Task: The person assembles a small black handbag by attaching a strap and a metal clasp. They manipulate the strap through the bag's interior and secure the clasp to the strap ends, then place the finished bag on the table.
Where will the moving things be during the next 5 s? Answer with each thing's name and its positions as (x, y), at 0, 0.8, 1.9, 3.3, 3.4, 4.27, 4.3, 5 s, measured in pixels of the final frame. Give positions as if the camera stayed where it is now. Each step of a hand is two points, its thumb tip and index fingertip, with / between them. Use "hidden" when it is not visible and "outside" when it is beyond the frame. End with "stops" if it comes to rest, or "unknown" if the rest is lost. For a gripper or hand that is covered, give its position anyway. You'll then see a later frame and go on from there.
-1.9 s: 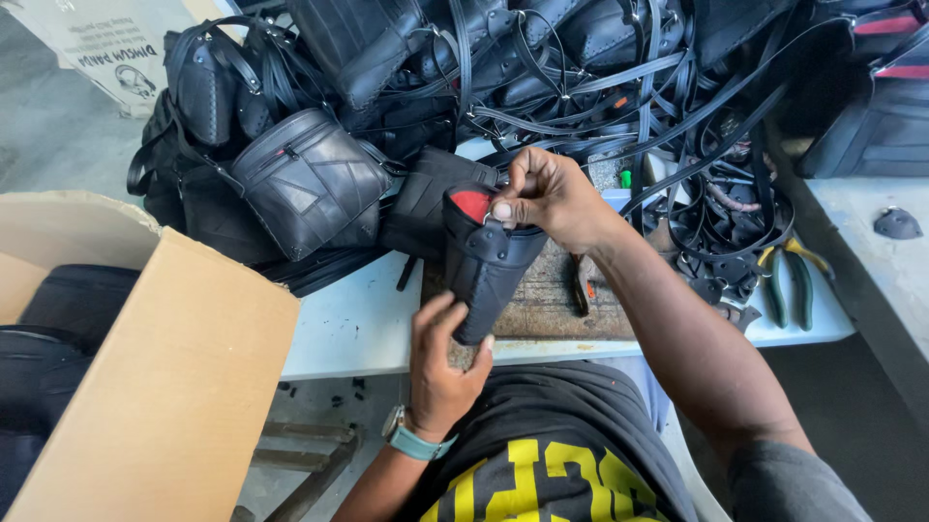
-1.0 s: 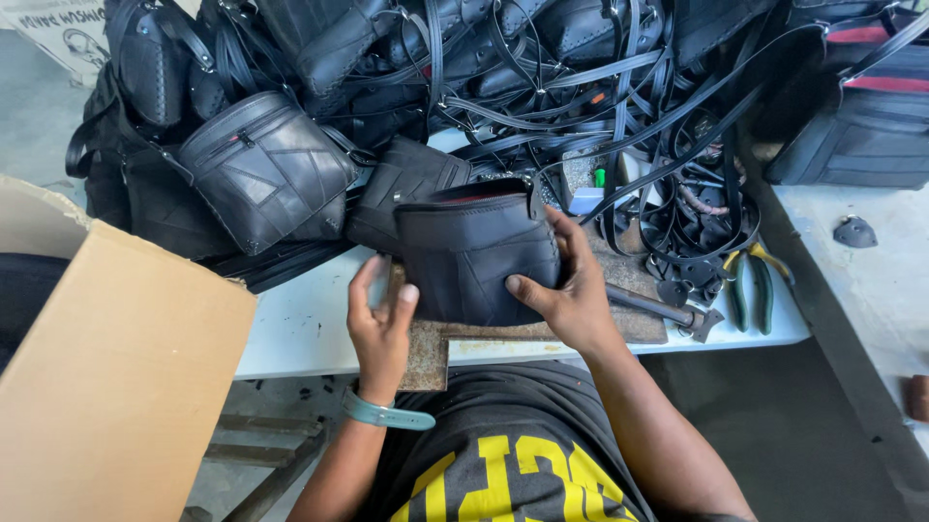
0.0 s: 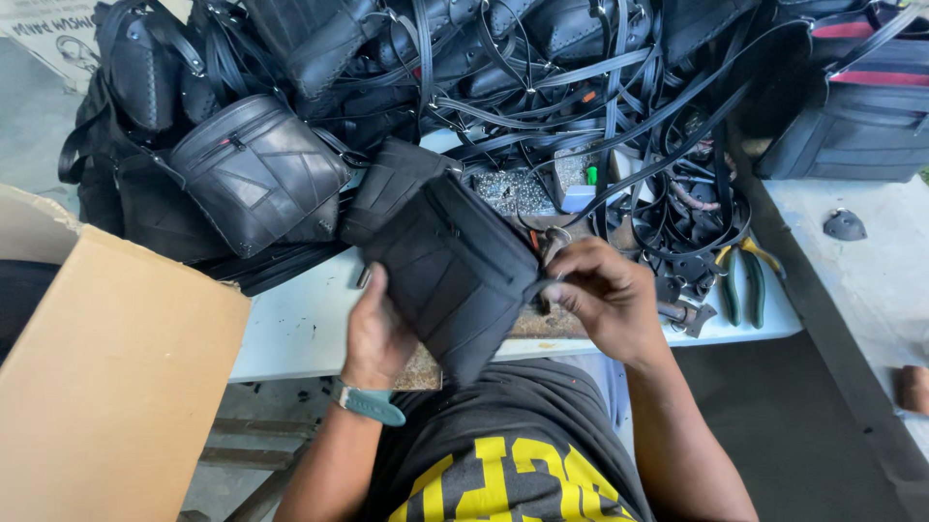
small black handbag with red lining: (453, 276) (431, 287) (450, 329) stops
small black patchwork handbag: (389, 186) (389, 186) (389, 186) (367, 140) (373, 142) (443, 201) stops
black strap with metal buckle: hidden hidden hidden (413, 201) (413, 201) (453, 204) (454, 208) (448, 236)
left hand: (376, 268)/(412, 249) (403, 299)/(397, 258) (370, 283)/(353, 257) (326, 172)/(316, 154) (333, 172)/(322, 156) (397, 220)/(393, 228) (389, 226)/(386, 233) (400, 260)/(388, 222)
right hand: (546, 298)/(550, 273) (502, 323)/(497, 283) (508, 202)/(508, 192) (445, 208)/(450, 193) (449, 201)/(451, 194) (533, 220)/(516, 194) (537, 224)/(519, 197) (526, 233)/(537, 204)

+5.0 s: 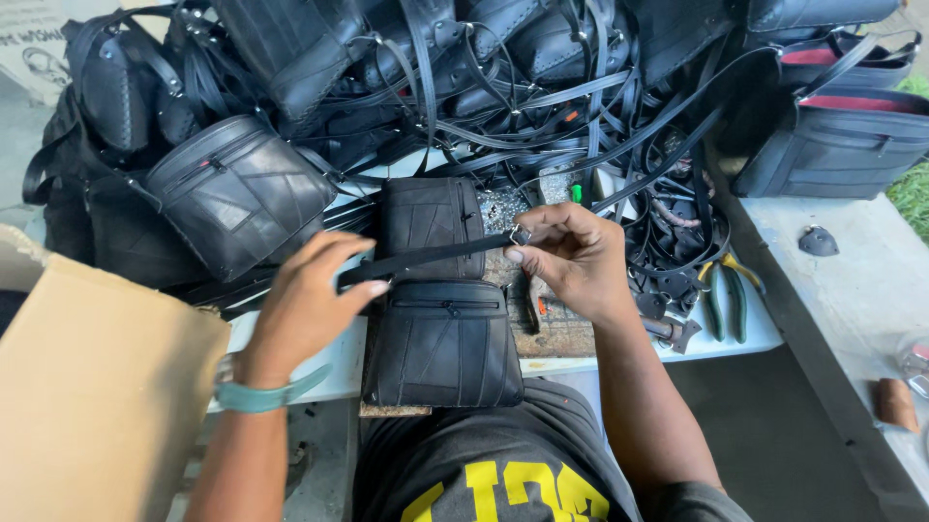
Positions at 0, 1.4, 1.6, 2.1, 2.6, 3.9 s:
black strap with metal buckle: (436, 257) (412, 240) (406, 248) (404, 251) (402, 253) (500, 285)
left hand: (387, 282)/(374, 243) (392, 222)/(403, 208) (382, 224)/(391, 211) (391, 225)/(401, 211) (357, 205)/(373, 196) (433, 273)/(433, 247)
right hand: (514, 253)/(524, 223) (423, 296)/(430, 284) (427, 301)/(445, 301) (451, 265)/(429, 254) (449, 276)/(435, 301) (566, 316)/(573, 321)

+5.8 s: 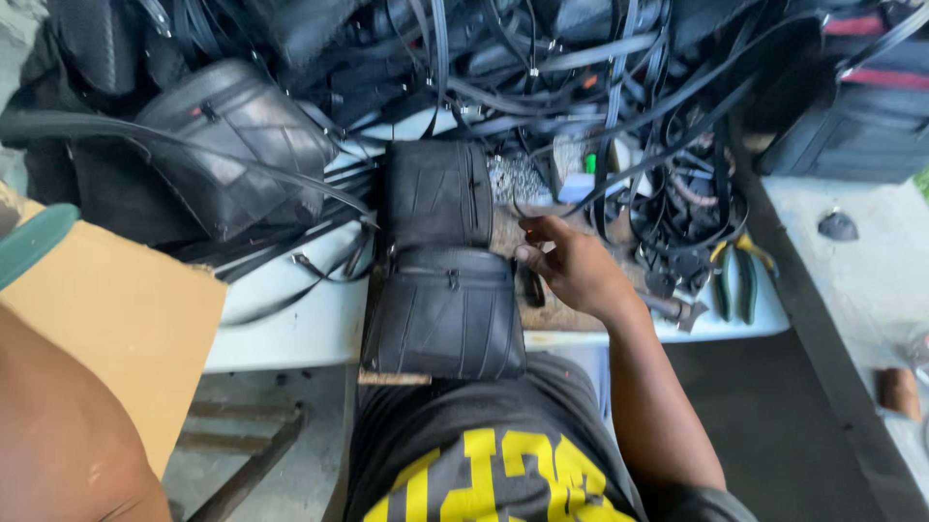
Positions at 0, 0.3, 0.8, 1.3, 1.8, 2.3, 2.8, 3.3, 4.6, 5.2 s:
small black handbag with red lining: (444, 315) (438, 323) (431, 379) (433, 381) (436, 386) (431, 358) (424, 365) (425, 354) (428, 355) (394, 333)
black strap with metal buckle: (232, 162) (455, 240) (325, 291) (321, 290) (322, 297) (321, 293) (321, 294) (323, 290) (495, 297) (505, 236)
left hand: (154, 54)/(148, 12) (449, 239)/(460, 220) (463, 322)/(455, 325) (476, 339)/(474, 320) (484, 345)/(482, 331) (496, 341)/(493, 323) (499, 366)/(498, 329) (495, 352)/(491, 326) (489, 315)/(478, 295) (443, 275)/(427, 261)
right hand: (517, 251)/(521, 228) (506, 289)/(506, 259) (508, 347)/(508, 318) (501, 342)/(502, 319) (497, 352)/(496, 331) (504, 340)/(497, 326) (507, 337)/(505, 319) (502, 333)/(514, 308) (528, 303)/(505, 292) (656, 313)/(628, 277)

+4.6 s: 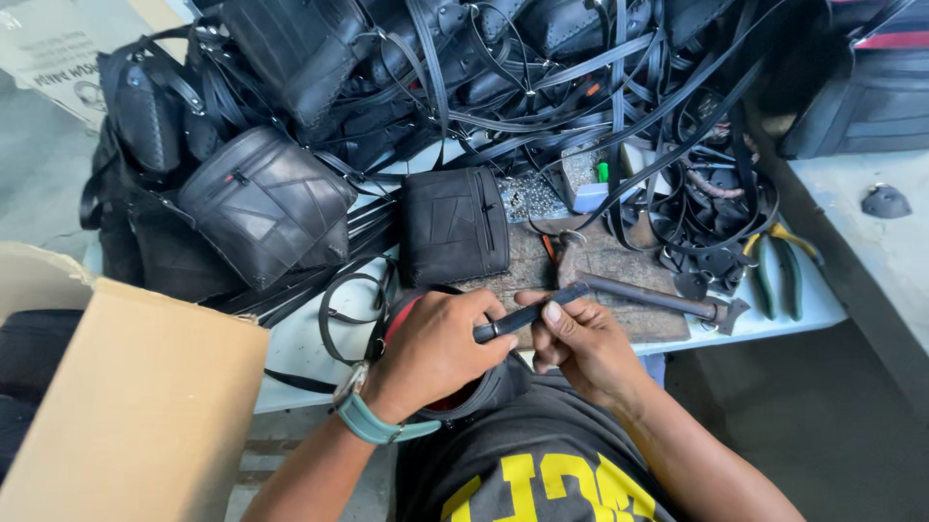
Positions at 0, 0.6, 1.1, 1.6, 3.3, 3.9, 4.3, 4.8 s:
small black handbag with red lining: (457, 380) (423, 361) (423, 364) (436, 359) (438, 335) stops
black strap with metal buckle: (520, 316) (522, 255) (577, 235) (633, 289) hidden (564, 202) (558, 190) (574, 202)
left hand: (513, 335)/(500, 316) (465, 299)/(448, 288) (479, 303)/(462, 291) (486, 314)/(474, 292) (445, 290)/(452, 248) (441, 191)/(431, 183) (448, 207)/(442, 181) (470, 233)/(470, 214)
right hand: (555, 318)/(531, 309) (690, 316)/(656, 281) (772, 261)/(752, 259) (813, 213)/(804, 196) unknown

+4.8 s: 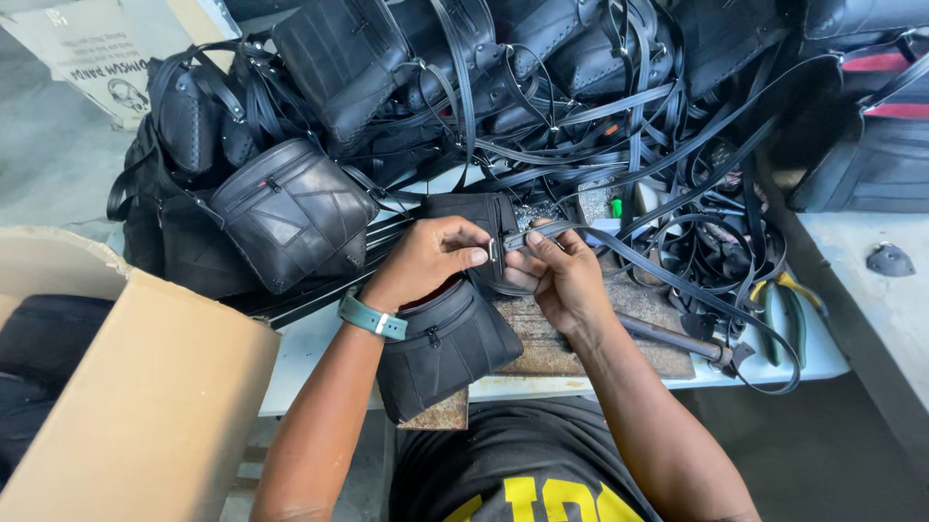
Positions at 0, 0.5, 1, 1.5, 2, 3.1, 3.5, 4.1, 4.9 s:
black strap with metal buckle: (588, 235) (587, 244) (589, 262) (549, 259) (569, 278) (503, 247) (484, 244) (462, 208) (494, 180)
left hand: (485, 255)/(486, 237) (494, 262)/(491, 244) (496, 259)/(500, 248) (498, 260)/(497, 247) (455, 244)/(449, 229) (467, 245)/(472, 239) (436, 235)/(433, 230) (364, 204)/(374, 182) (429, 169)/(425, 167)
right hand: (538, 235)/(538, 225) (536, 243)/(532, 237) (534, 251)/(526, 248) (545, 273)/(559, 254) (680, 318)/(677, 299) (481, 267)/(488, 235) (480, 261)/(487, 233) (533, 255)/(551, 201) (545, 242)/(545, 174)

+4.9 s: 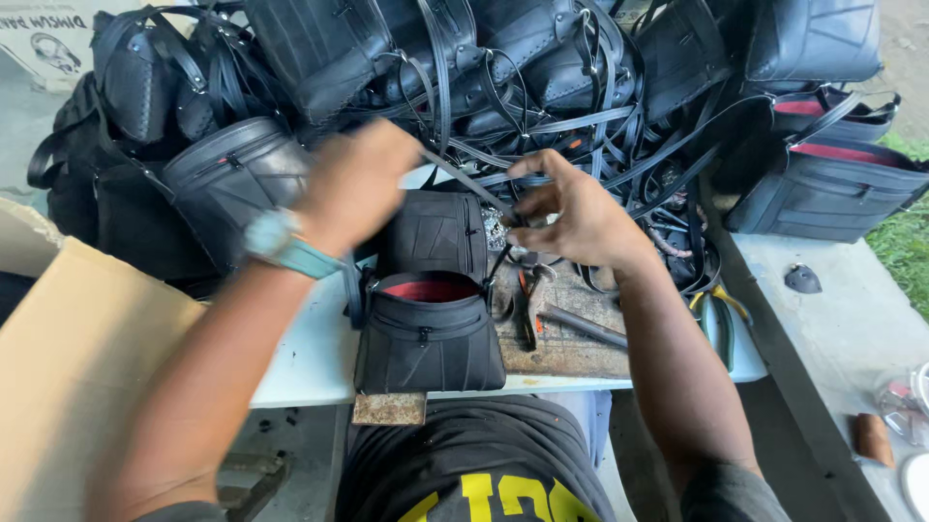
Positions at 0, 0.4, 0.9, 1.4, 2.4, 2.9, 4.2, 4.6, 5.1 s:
black strap with metal buckle: (464, 180) (373, 158) (383, 148) (530, 145) (598, 150) (579, 272) (610, 274) (602, 277) (610, 275)
left hand: (400, 163)/(396, 160) (138, 69)/(136, 62) (238, 70)/(231, 74) (427, 160)/(427, 160) (564, 182)/(555, 194) (548, 286)/(523, 294) (550, 292)/(559, 291) (546, 287)/(555, 291) (550, 293)/(560, 293)
right hand: (511, 244)/(514, 177) (527, 243)/(526, 184) (552, 252)/(553, 203) (638, 175)/(618, 129) (491, 263)/(507, 243) (607, 264)/(602, 258) (570, 282)/(584, 276) (569, 286)/(579, 280) (570, 289)/(571, 283)

